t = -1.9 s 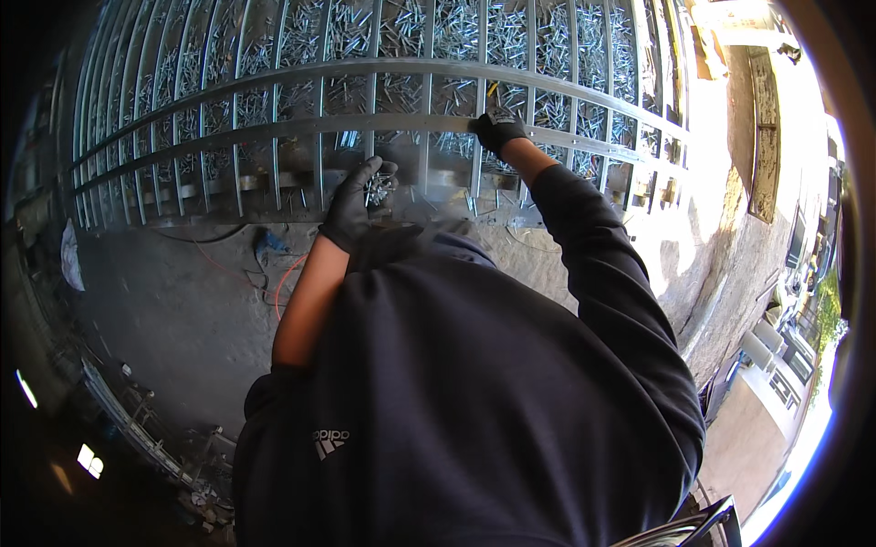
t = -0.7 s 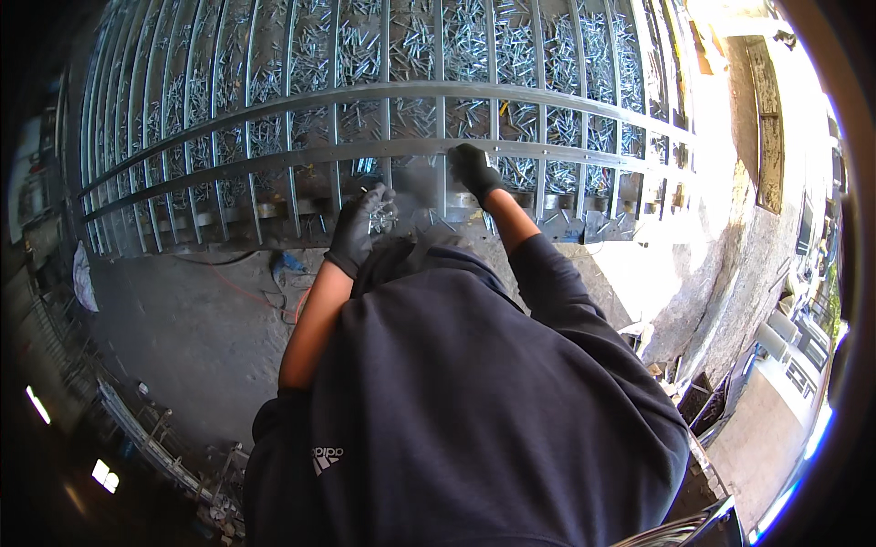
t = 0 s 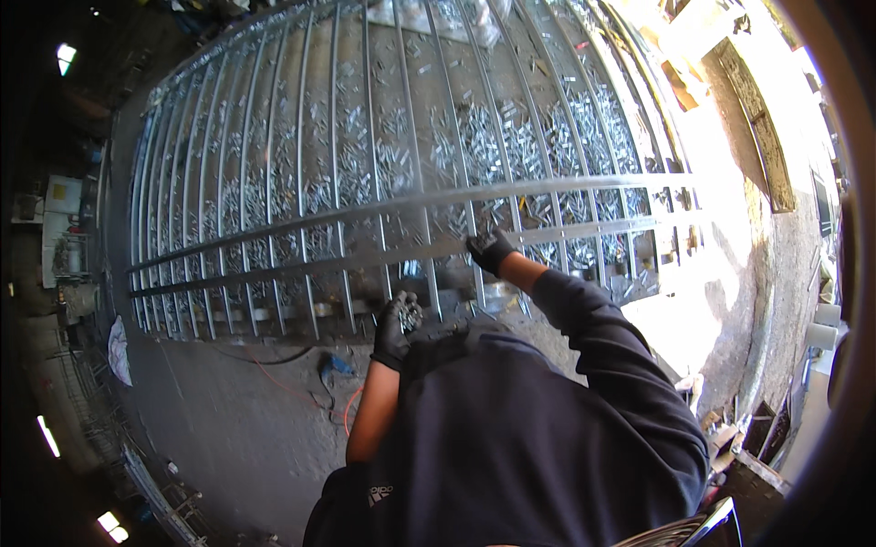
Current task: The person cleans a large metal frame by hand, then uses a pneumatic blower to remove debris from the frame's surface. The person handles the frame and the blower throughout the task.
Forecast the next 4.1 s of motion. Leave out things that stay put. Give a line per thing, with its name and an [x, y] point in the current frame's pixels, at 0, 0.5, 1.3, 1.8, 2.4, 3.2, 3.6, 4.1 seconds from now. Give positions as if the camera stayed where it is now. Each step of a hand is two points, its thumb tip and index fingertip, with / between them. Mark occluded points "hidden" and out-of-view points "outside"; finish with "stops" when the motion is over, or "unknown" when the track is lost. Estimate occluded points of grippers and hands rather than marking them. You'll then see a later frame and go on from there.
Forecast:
handful of silver rivets: [409, 316] [404, 311] [416, 315] [388, 329] [378, 331] [383, 329] [386, 327] [377, 324]
left hand: [397, 294]/[410, 298] [396, 286]/[411, 296] [398, 281]/[423, 287] [380, 307]/[393, 308] [366, 312]/[381, 313] [363, 299]/[385, 302] [370, 299]/[388, 297] [368, 295]/[377, 291]
right hand: [473, 249]/[475, 246] [464, 241]/[468, 234] [428, 258]/[421, 263] [441, 249]/[442, 248] [435, 247]/[432, 244] [427, 252]/[423, 251] [426, 250]/[422, 243] [383, 297]/[386, 304]

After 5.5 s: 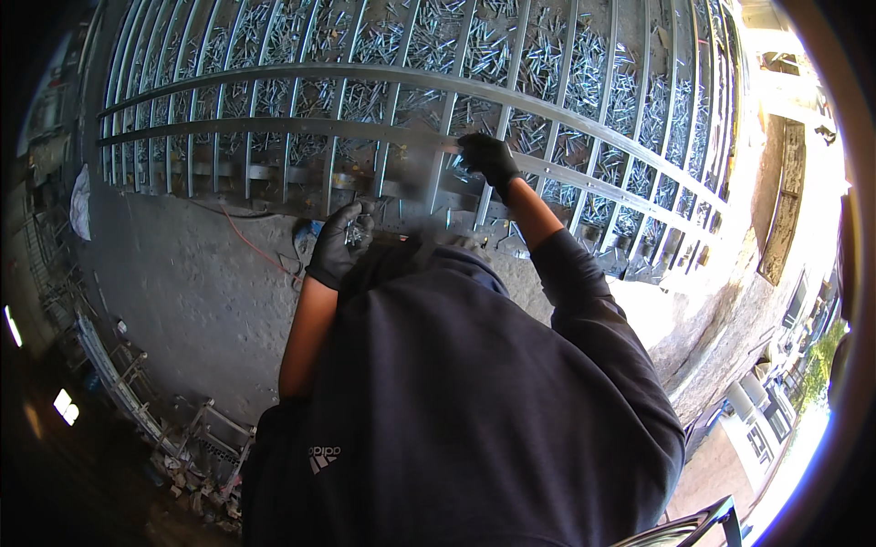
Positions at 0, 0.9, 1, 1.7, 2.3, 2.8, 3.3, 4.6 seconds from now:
handful of silver rivets: [356, 235] [350, 221] [352, 220] hidden hidden [351, 209] [321, 248] [299, 269]
left hand: [353, 205]/[367, 208] [343, 194]/[362, 195] [344, 194]/[364, 195] [365, 183]/[377, 177] [405, 199]/[412, 200] [350, 180]/[360, 183] [305, 222]/[317, 214] [287, 240]/[299, 236]
right hand: [460, 153]/[460, 146] [434, 140]/[433, 136] [435, 141]/[435, 139] [371, 195]/[370, 190] [410, 191]/[401, 176] [445, 149]/[439, 137] [429, 143]/[422, 145] [445, 212]/[450, 206]

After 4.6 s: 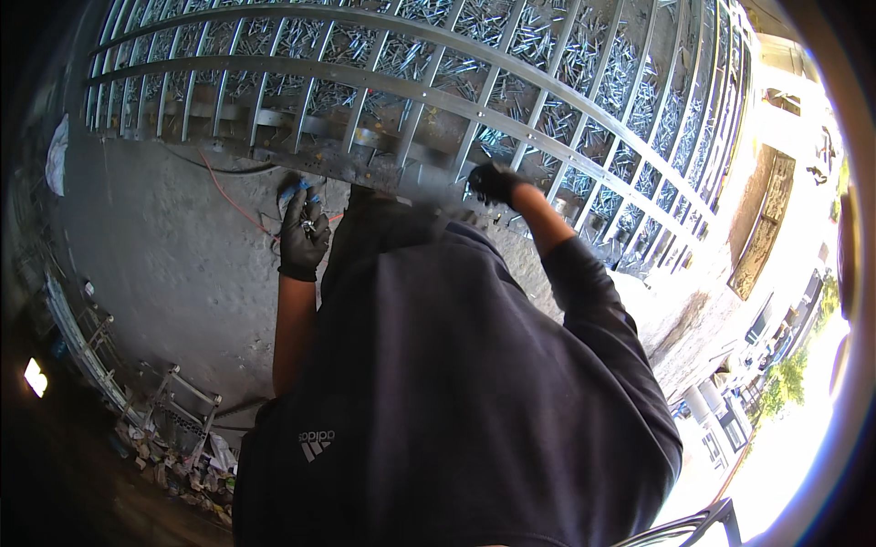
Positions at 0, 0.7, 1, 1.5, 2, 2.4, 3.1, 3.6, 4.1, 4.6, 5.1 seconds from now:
handful of silver rivets: [309, 227] [311, 204] [296, 211] [272, 222] [227, 183] [212, 167] [244, 155] [240, 156] [224, 156] [242, 158] [192, 178]
left hand: [298, 194]/[313, 190] [306, 169]/[327, 175] [283, 190]/[303, 193] [279, 189]/[294, 182] [220, 147]/[235, 150] [203, 139]/[216, 136] [236, 123]/[252, 126] [237, 117]/[252, 119] [235, 140]/[248, 131] [245, 128]/[253, 132] [187, 152]/[192, 151]
right hand: [465, 183]/[468, 178] [414, 203]/[411, 192] [291, 231]/[285, 207] [293, 181]/[290, 172] [385, 89]/[385, 83] [379, 68]/[380, 72] [298, 97]/[300, 75] [241, 138]/[239, 125] [257, 118]/[266, 116] [304, 99]/[305, 103] [331, 66]/[340, 58]

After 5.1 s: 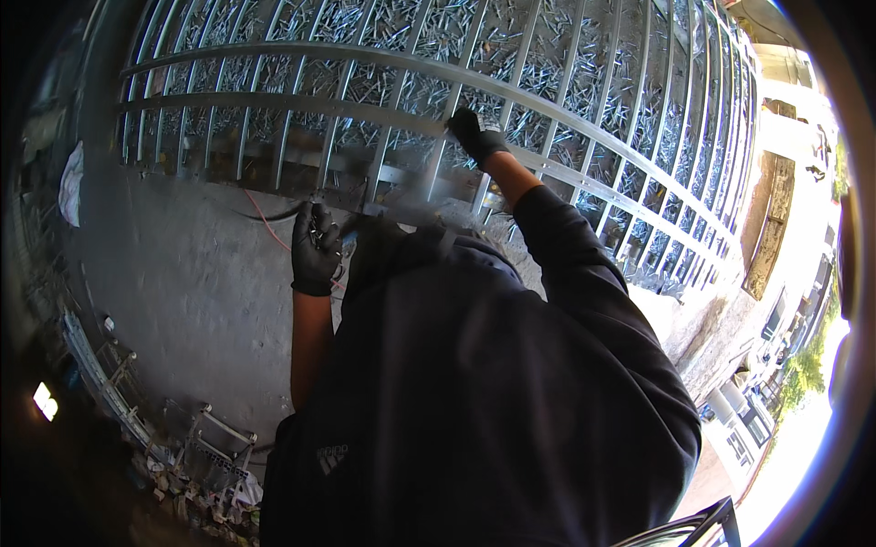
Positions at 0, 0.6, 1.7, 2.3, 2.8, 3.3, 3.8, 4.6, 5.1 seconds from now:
handful of silver rivets: [318, 237] [309, 253] [243, 259] [252, 279] [252, 246] [254, 216] [257, 207] [247, 223] [245, 225]
left hand: [305, 206]/[318, 207] [294, 224]/[305, 229] [232, 230]/[240, 237] [252, 255]/[256, 262] [251, 219]/[257, 224] [257, 185]/[267, 196] [263, 178]/[276, 185] [253, 207]/[257, 198] [240, 194]/[253, 200]
right hand: [450, 126]/[454, 118] [424, 142]/[433, 138] [398, 189]/[400, 191] [396, 119]/[402, 120] [391, 117]/[403, 120] [340, 137]/[357, 140] [317, 146]/[318, 163] [348, 111]/[354, 111] [347, 120]/[353, 118]

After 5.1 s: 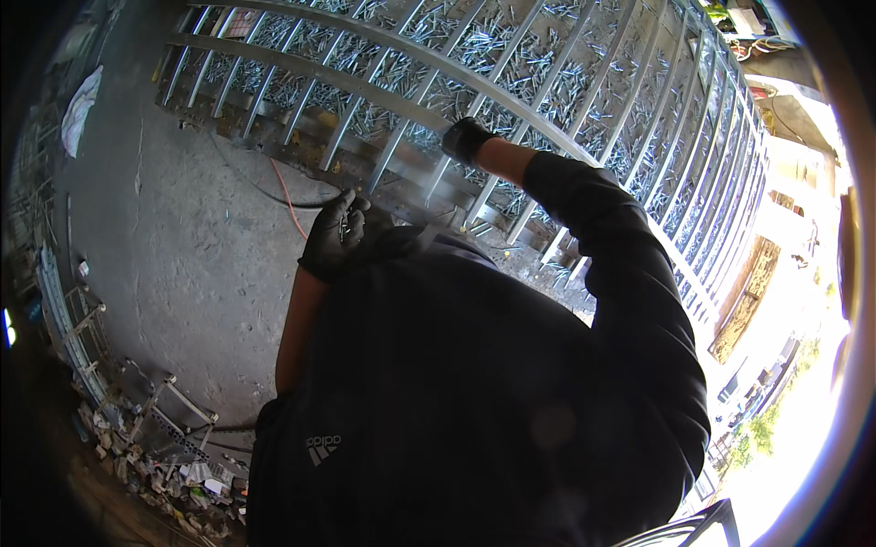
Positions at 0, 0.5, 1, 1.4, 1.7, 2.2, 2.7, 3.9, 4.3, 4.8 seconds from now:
handful of silver rivets: [345, 228] [345, 224] [354, 215] [378, 226] [369, 231] [332, 244] [296, 237] [297, 194] [255, 172] [212, 150]
left hand: [346, 193]/[360, 204] [347, 191]/[357, 200] [338, 171]/[375, 194] [379, 183]/[398, 201] [384, 210]/[391, 207] [332, 218]/[343, 227] [300, 204]/[308, 219] [299, 152]/[318, 170] [278, 166]/[284, 177] [231, 122]/[233, 136]
right hand: [455, 146]/[459, 146] [458, 138]/[460, 139] [422, 133]/[424, 124] [389, 187]/[385, 183] [404, 166]/[399, 175] [430, 114]/[425, 108] [419, 113]/[424, 116] [308, 176]/[311, 175] [292, 167]/[282, 179] [374, 115]/[373, 122]

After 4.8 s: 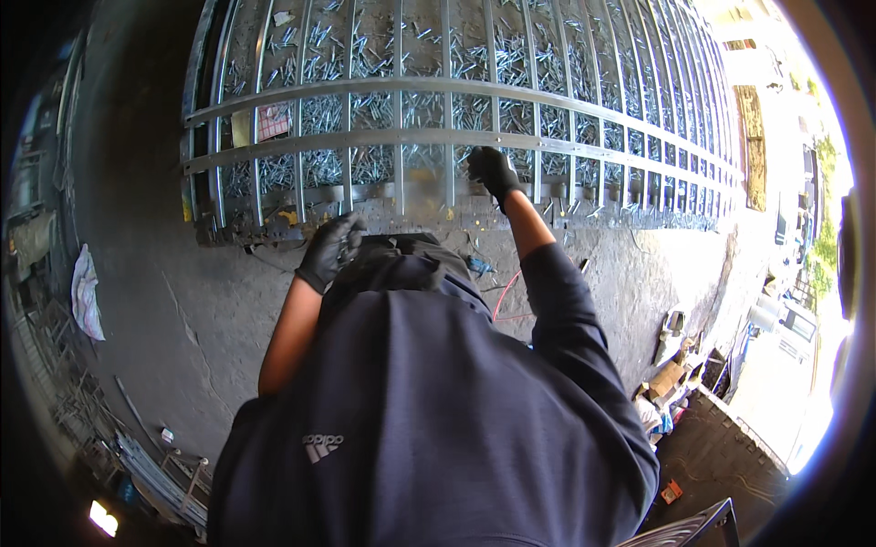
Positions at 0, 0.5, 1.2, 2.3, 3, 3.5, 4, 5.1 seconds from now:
handful of silver rivets: [344, 250] [321, 278] [310, 237] [319, 217] [348, 207] [351, 219] [298, 241] [271, 259]
left hand: [351, 216]/[360, 228] [308, 248]/[323, 252] [307, 203]/[322, 213] [309, 182]/[332, 196] [341, 160]/[363, 172] [361, 186]/[369, 199] [291, 206]/[307, 213] [257, 230]/[276, 230]
right hand: [467, 156]/[466, 162] [456, 146]/[452, 146] [451, 139]/[453, 141] [441, 138]/[454, 137] [358, 177]/[353, 176] [374, 181]/[376, 189] [401, 137]/[406, 144] [403, 143]/[408, 145]

